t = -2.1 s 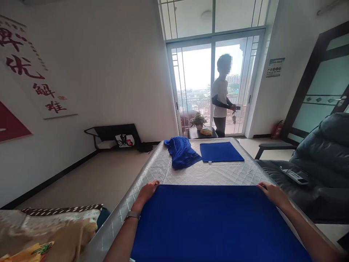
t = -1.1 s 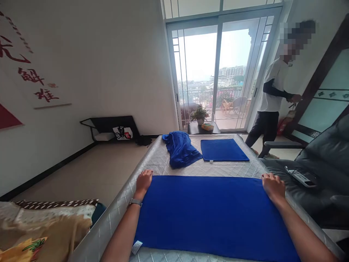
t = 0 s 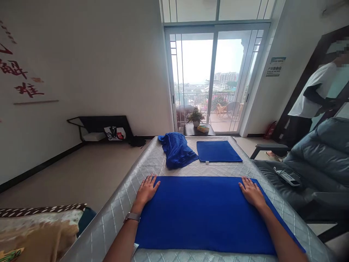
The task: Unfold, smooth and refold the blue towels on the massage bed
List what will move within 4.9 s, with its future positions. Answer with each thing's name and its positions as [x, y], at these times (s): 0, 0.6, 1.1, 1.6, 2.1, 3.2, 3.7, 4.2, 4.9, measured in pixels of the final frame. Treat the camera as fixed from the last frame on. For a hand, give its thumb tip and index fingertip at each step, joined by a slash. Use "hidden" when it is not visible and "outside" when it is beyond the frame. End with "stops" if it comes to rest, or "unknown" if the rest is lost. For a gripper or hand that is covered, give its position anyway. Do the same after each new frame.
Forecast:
right hand: [240, 185]/[241, 177] [244, 183]/[247, 177] [245, 183]/[248, 177] [246, 183]/[248, 178] [245, 183]/[247, 177] [244, 183]/[247, 177] [229, 183]/[228, 175] [201, 186]/[203, 178] [244, 185]/[247, 178]

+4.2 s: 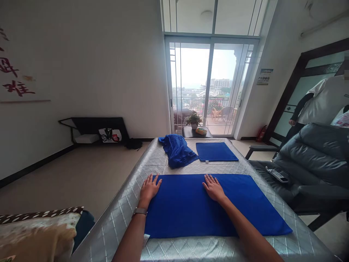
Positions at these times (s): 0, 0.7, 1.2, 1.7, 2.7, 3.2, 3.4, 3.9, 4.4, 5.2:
left hand: [161, 181]/[157, 174] [160, 181]/[157, 174] [160, 181]/[157, 174] [160, 181]/[156, 174] [160, 180]/[157, 174] [160, 180]/[157, 174] [158, 179]/[155, 173] [209, 205]/[205, 191] [164, 216]/[157, 201] [162, 217]/[154, 203]
right hand: [203, 183]/[204, 176] [241, 181]/[243, 175] [221, 182]/[218, 174] [225, 181]/[225, 175] [201, 192]/[204, 183] [245, 193]/[249, 185] [248, 193]/[252, 185] [248, 193]/[252, 185] [248, 193]/[252, 185] [210, 214]/[212, 199]

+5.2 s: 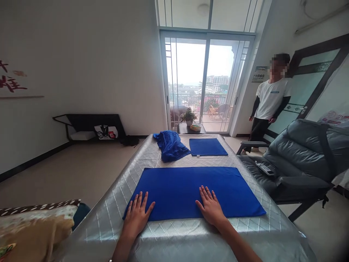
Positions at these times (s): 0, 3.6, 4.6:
right hand: [196, 200]/[200, 188] [236, 200]/[233, 192] [241, 205]/[242, 194]

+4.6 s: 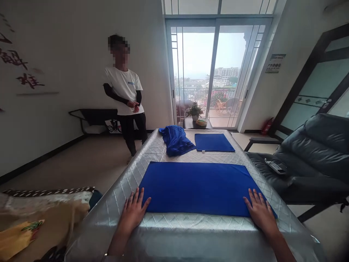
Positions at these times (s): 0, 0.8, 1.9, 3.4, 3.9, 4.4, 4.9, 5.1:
left hand: [149, 200]/[142, 189] [148, 199]/[141, 189] [185, 197]/[186, 190] [157, 197]/[148, 186] [157, 198]/[148, 186] [151, 199]/[142, 189] [170, 195]/[163, 184] [201, 191]/[196, 179]
right hand: [246, 203]/[248, 192] [245, 200]/[250, 190] [245, 200]/[250, 190] [211, 193]/[211, 183] [209, 196]/[212, 184] [247, 197]/[251, 187] stops

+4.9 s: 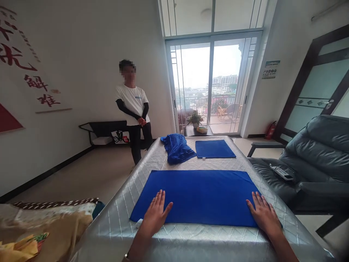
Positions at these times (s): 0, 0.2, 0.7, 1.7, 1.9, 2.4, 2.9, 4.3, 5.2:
left hand: [170, 205]/[163, 193] [201, 200]/[197, 187] [168, 192]/[162, 184] [157, 193]/[150, 185] [157, 193]/[150, 185] [159, 191]/[152, 184] [199, 178]/[196, 171] [165, 174]/[163, 168] [163, 173]/[161, 169]
right hand: [249, 205]/[254, 194] [250, 204]/[253, 194] [249, 205]/[252, 195] [199, 188]/[204, 179] [220, 187]/[224, 178] [241, 185]/[246, 179] [241, 184]/[246, 178] [213, 178]/[214, 171] [240, 187]/[239, 179]

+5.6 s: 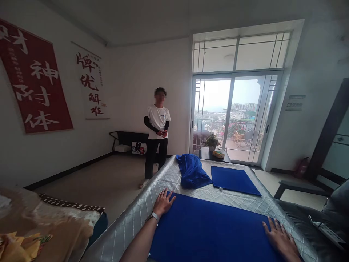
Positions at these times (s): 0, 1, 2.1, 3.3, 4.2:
left hand: [175, 197]/[173, 190] [173, 199]/[172, 191] [208, 205]/[205, 199] [171, 197]/[167, 190] [169, 197]/[167, 190]
right hand: [268, 235]/[267, 225] [241, 220]/[242, 210] [263, 224]/[266, 216] [223, 210]/[224, 202] [266, 223]/[271, 217]

